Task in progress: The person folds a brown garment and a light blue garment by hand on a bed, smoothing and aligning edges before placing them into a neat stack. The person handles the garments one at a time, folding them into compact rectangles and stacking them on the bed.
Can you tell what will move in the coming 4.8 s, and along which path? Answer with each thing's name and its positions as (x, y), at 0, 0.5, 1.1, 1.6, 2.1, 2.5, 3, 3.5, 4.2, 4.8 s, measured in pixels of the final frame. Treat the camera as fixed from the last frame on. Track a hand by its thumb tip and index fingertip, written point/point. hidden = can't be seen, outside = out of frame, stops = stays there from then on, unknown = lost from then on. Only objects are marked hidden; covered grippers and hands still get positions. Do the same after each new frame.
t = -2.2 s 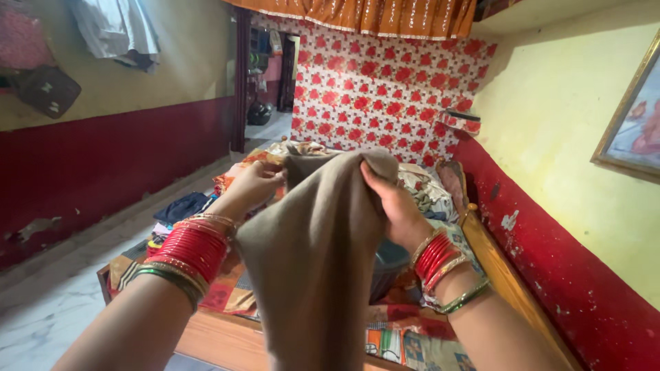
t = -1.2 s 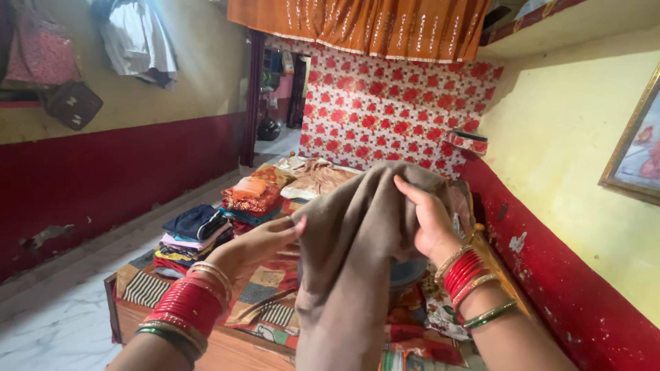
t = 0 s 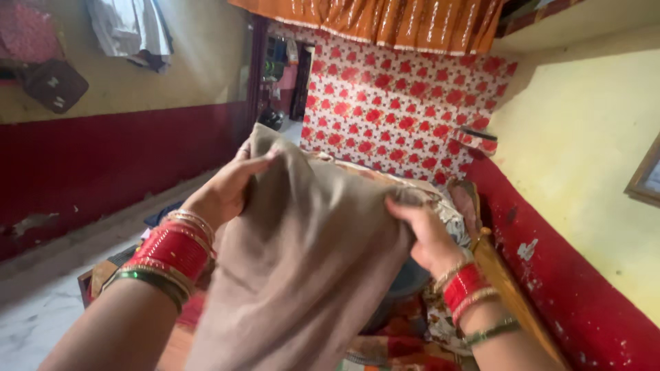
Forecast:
brown garment: (309, 253) (335, 262) (315, 238) (298, 229) (311, 231) (323, 222) (330, 199) (342, 194) (321, 254) (281, 272)
left hand: (275, 157)/(271, 142) (286, 206)/(286, 208) (271, 165)/(280, 163) (253, 143)/(255, 151) (281, 151)/(286, 145) (290, 135)/(290, 130) (296, 114)/(302, 104) (302, 127)/(309, 117) (264, 204)/(267, 207) (230, 214)/(231, 216)
right hand: (387, 195)/(373, 194) (389, 187)/(385, 187) (422, 189)/(399, 187) (382, 165)/(373, 163) (388, 159)/(370, 173) (393, 156)/(390, 156) (399, 122)/(402, 117) (404, 130)/(415, 117) (362, 229)/(372, 216) (314, 249)/(313, 241)

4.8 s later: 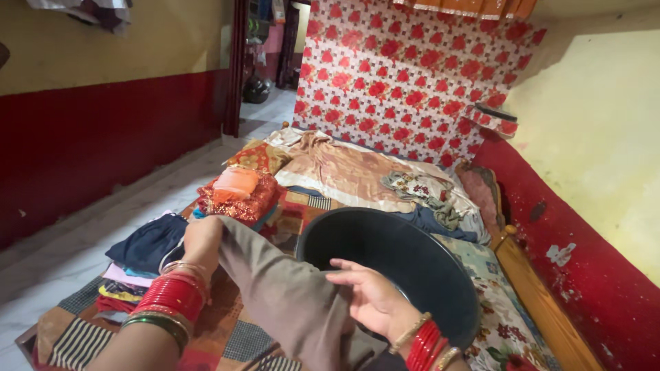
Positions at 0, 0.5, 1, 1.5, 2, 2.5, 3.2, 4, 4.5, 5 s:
brown garment: (289, 299) (315, 312) (343, 246) (367, 235) (370, 272) (390, 250) (380, 236) (297, 291) (330, 300) (330, 312)
left hand: (213, 223)/(215, 224) (275, 232)/(275, 236) (296, 179)/(282, 153) (302, 172)/(301, 163) (324, 203)/(311, 195) (333, 167)/(348, 152) (312, 166)/(320, 139) (222, 204)/(230, 186) (317, 226)/(312, 206) (342, 254)/(321, 223)
right hand: (335, 277)/(329, 261) (375, 298)/(368, 295) (408, 205)/(408, 186) (420, 201)/(424, 167) (424, 234)/(445, 203) (457, 185)/(479, 152) (443, 195)/(433, 169) (327, 273)/(294, 254) (387, 302)/(371, 294) (403, 315)/(401, 306)

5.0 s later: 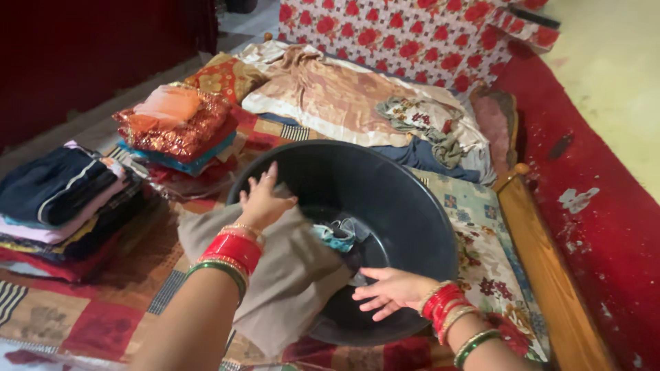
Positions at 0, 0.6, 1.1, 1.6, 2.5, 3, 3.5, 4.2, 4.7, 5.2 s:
brown garment: (278, 273) (271, 264) (276, 259) (325, 275) (254, 192) (228, 132) (220, 122) (252, 139) (282, 134) (280, 119)
left hand: (297, 205)/(273, 164) (267, 282)/(261, 257) (273, 282)/(265, 258) (286, 258)/(276, 219) (261, 137)/(231, 102) (219, 55)/(196, 17) (199, 33)/outside (233, 50)/outside (208, 103)/(191, 84) (197, 90)/(215, 78)
right hand: (361, 287)/(365, 270) (275, 306)/(287, 281) (290, 298)/(299, 292) (330, 210)/(325, 210) (357, 152)/(366, 131) (367, 75)/(375, 66) (367, 38)/(369, 41) (272, 93)/(278, 78) (298, 91)/(299, 79) (349, 93)/(348, 67)

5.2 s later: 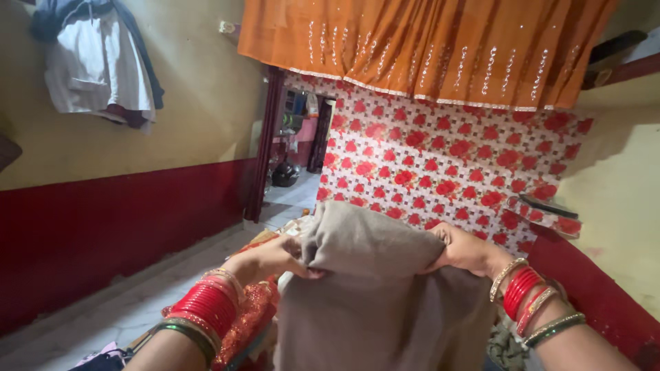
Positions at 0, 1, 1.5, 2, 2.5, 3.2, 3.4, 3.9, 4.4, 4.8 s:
brown garment: (371, 294) (332, 320) (358, 302) (324, 326) (310, 306) (255, 289) (233, 281) (234, 314) (243, 323) (230, 342)
left hand: (313, 277)/(322, 263) (338, 283)/(331, 260) (311, 286)/(306, 264) (337, 264)/(345, 255) (258, 259)/(247, 237) (193, 302)/(184, 326) (173, 316)/(198, 318) (175, 312)/(206, 316) (204, 338)/(227, 342) (197, 356)/(220, 370)
right hand: (425, 268)/(419, 245) (341, 294)/(327, 241) (381, 270)/(374, 255) (351, 308)/(337, 259) (322, 252)/(325, 249) (267, 230)/(259, 230) (252, 222)/(245, 223) (263, 244)/(267, 242) (262, 257)/(267, 252) (263, 323)/(273, 300)

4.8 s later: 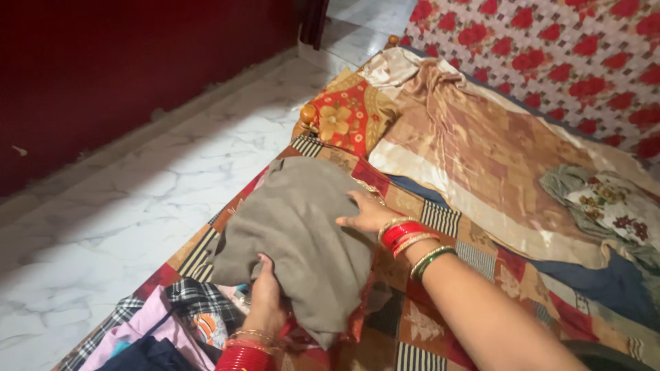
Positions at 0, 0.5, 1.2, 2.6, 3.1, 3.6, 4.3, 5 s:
brown garment: (299, 237) (301, 231) (287, 241) (306, 247) (306, 243) (291, 234) (324, 260) (324, 260)
left hand: (262, 252)/(286, 265) (269, 244)/(283, 255) (224, 272)/(217, 280) (325, 296)/(276, 242) (349, 353)/(331, 274) (308, 300)/(315, 248) (344, 309)/(344, 254) outside/(508, 322)
right hand: (340, 222)/(352, 193) (353, 219)/(366, 230) (334, 248)/(358, 209) (329, 257)/(340, 218) (369, 255)/(359, 278) (331, 244)/(325, 254) (346, 289)/(357, 275) (530, 329)/(498, 308)

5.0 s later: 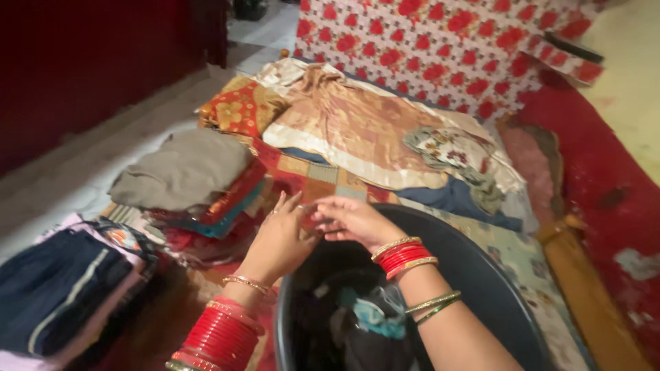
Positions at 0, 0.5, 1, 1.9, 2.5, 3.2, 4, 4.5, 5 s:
left hand: (318, 234)/(310, 204) (411, 320)/(404, 281) outside/(484, 370) unknown
right hand: (324, 207)/(316, 205) (418, 291)/(409, 267) outside/(460, 340) unknown

